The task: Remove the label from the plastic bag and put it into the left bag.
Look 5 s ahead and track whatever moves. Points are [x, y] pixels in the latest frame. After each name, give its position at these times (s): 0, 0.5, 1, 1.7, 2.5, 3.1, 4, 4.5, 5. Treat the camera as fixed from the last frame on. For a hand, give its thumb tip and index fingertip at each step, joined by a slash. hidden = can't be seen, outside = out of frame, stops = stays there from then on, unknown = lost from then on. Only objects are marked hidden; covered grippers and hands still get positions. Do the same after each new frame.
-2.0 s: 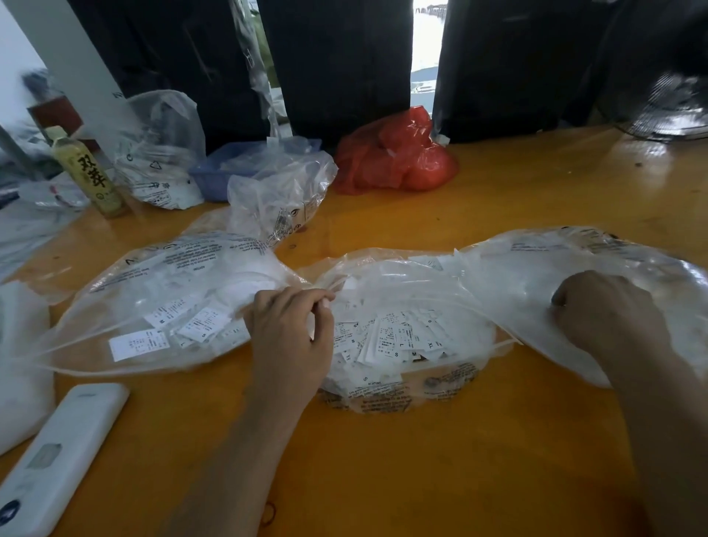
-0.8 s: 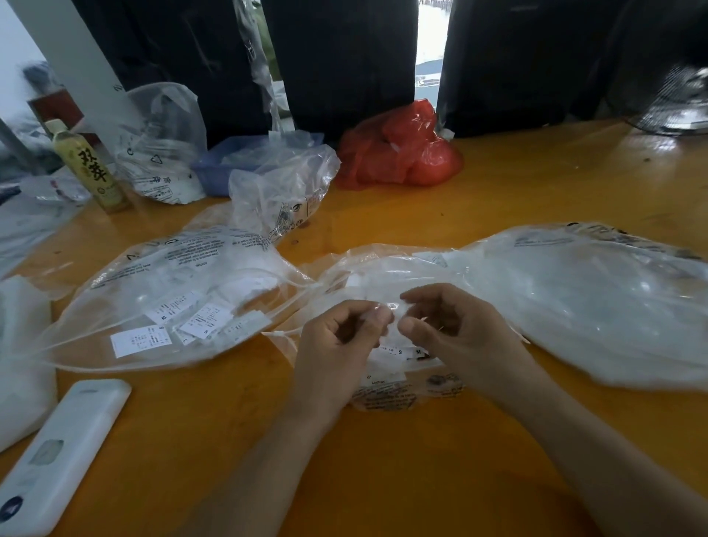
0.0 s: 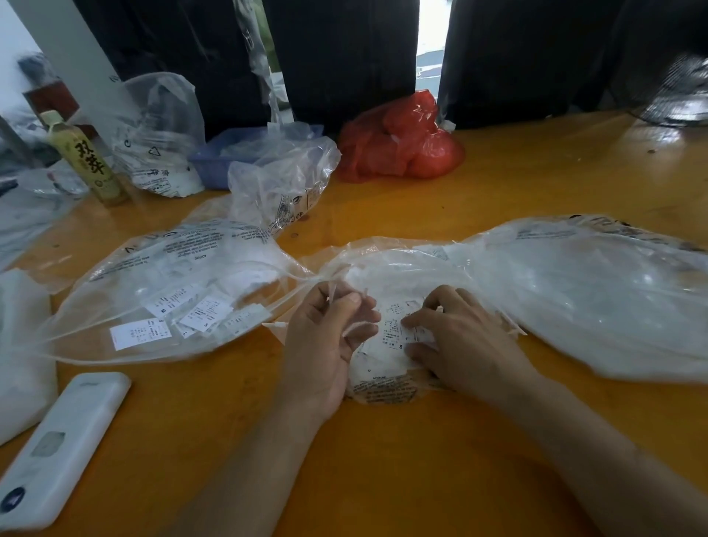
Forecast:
small white printed label: hidden [417, 288] [446, 273] [425, 296] [407, 307] [389, 329] hidden hidden [154, 334]
small clear plastic pouch: [356, 310] [372, 315] [388, 318] [395, 321] [397, 326] [389, 326] hidden hidden [154, 334]
left hand: [361, 295]/[358, 300] [377, 301]/[375, 294] [381, 302]/[392, 296] [385, 306]/[399, 299] [392, 312]/[395, 298] [387, 303]/[392, 292] [200, 303]/[210, 293] [223, 299]/[220, 296] [400, 309]/[389, 272]
right hand: [405, 339]/[399, 313] [430, 284]/[429, 282] [441, 280]/[443, 285] [422, 297]/[426, 305] [411, 310]/[418, 296] [403, 314]/[402, 309] [567, 268]/[556, 276] [577, 264]/[566, 260] [430, 294]/[420, 283]

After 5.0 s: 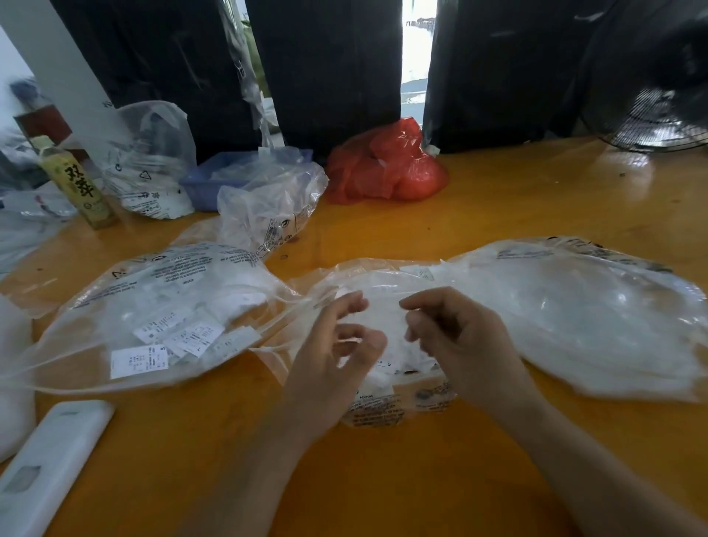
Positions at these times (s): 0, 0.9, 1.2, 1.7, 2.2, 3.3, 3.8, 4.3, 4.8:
small white printed label: hidden hidden hidden [397, 343] [411, 332] [410, 326] [405, 331] [388, 335] [374, 346]
small clear plastic pouch: [389, 318] [382, 348] [348, 331] [349, 334] [363, 343] [374, 340] [375, 341] [378, 346] [374, 348]
left hand: [385, 332]/[375, 295] [381, 333]/[380, 321] [341, 321]/[337, 312] [348, 322]/[353, 311] [358, 323]/[361, 317] [368, 334]/[372, 317] [367, 333]/[372, 317] stops
right hand: [415, 317]/[405, 306] [392, 339]/[388, 336] [406, 333]/[397, 322] [382, 350]/[385, 325] [392, 333]/[412, 332] [405, 319]/[398, 314] [403, 324]/[393, 320] [403, 320]/[407, 305] [387, 332]/[389, 331]

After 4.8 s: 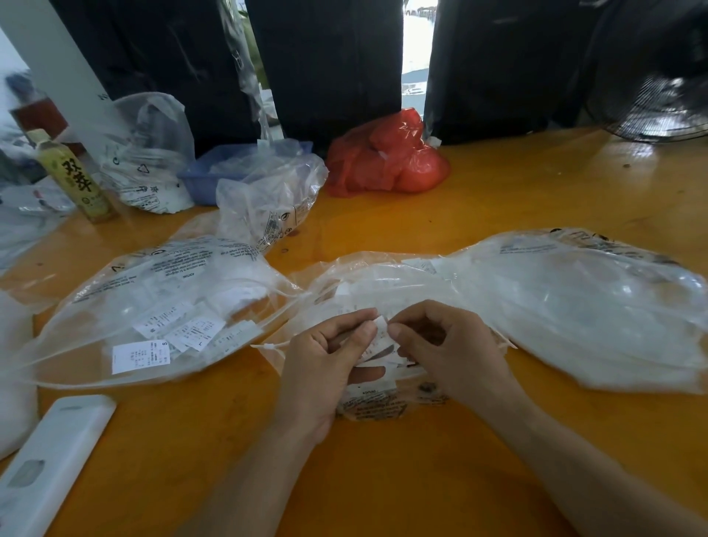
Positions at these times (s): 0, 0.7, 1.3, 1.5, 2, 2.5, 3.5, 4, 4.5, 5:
small white printed label: [376, 339] [296, 299] [256, 316] [243, 321] [212, 334] stops
small clear plastic pouch: [376, 341] [299, 299] [258, 316] [244, 321] [212, 334] stops
small clear plastic pouch: hidden hidden hidden hidden hidden hidden [579, 266] [392, 338] [381, 332] [349, 321]
left hand: [373, 323]/[376, 307] [275, 305]/[288, 291] [203, 320]/[191, 309] [208, 319]/[206, 319] [348, 317]/[359, 318] [353, 319]/[368, 321] [360, 319]/[376, 321] [381, 318]/[394, 312] [367, 313]/[381, 316] [329, 294]/[350, 293]
right hand: [389, 325]/[391, 324] [425, 302]/[427, 294] [580, 291]/[560, 278] [584, 307]/[570, 317] [557, 292]/[553, 312] [566, 266]/[564, 288] [561, 247]/[555, 264] [402, 312]/[399, 340] [392, 323]/[393, 344] [418, 299]/[419, 318]

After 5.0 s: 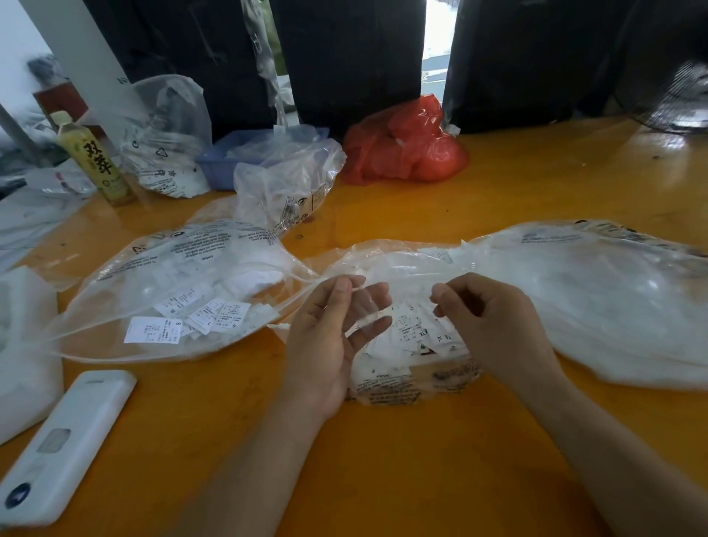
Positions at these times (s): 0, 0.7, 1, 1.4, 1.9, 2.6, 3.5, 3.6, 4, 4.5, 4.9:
small white printed label: hidden hidden [446, 287] [455, 279] [442, 287] [433, 292] [416, 312] [411, 315] [400, 318] [396, 315] [326, 297]
small clear plastic pouch: [366, 306] [382, 317] [387, 319] [392, 318] [396, 321] [398, 321] [399, 326] [397, 328] [397, 326] [396, 318] [329, 298]
left hand: [347, 278]/[367, 278] [375, 303]/[381, 296] [387, 313]/[384, 297] [389, 302]/[391, 296] [394, 316]/[398, 299] [400, 312]/[399, 297] [392, 311]/[397, 299] [393, 311]/[398, 302] [391, 310]/[395, 298] [388, 311]/[384, 280] [308, 304]/[324, 285]
right hand: [436, 287]/[436, 306] [416, 307]/[414, 309] [439, 291]/[453, 266] [456, 285]/[461, 285] [440, 285]/[436, 272] [432, 297]/[434, 277] [425, 308]/[413, 288] [423, 308]/[406, 286] [419, 306]/[421, 296] [421, 304]/[426, 291] [440, 289]/[444, 281]

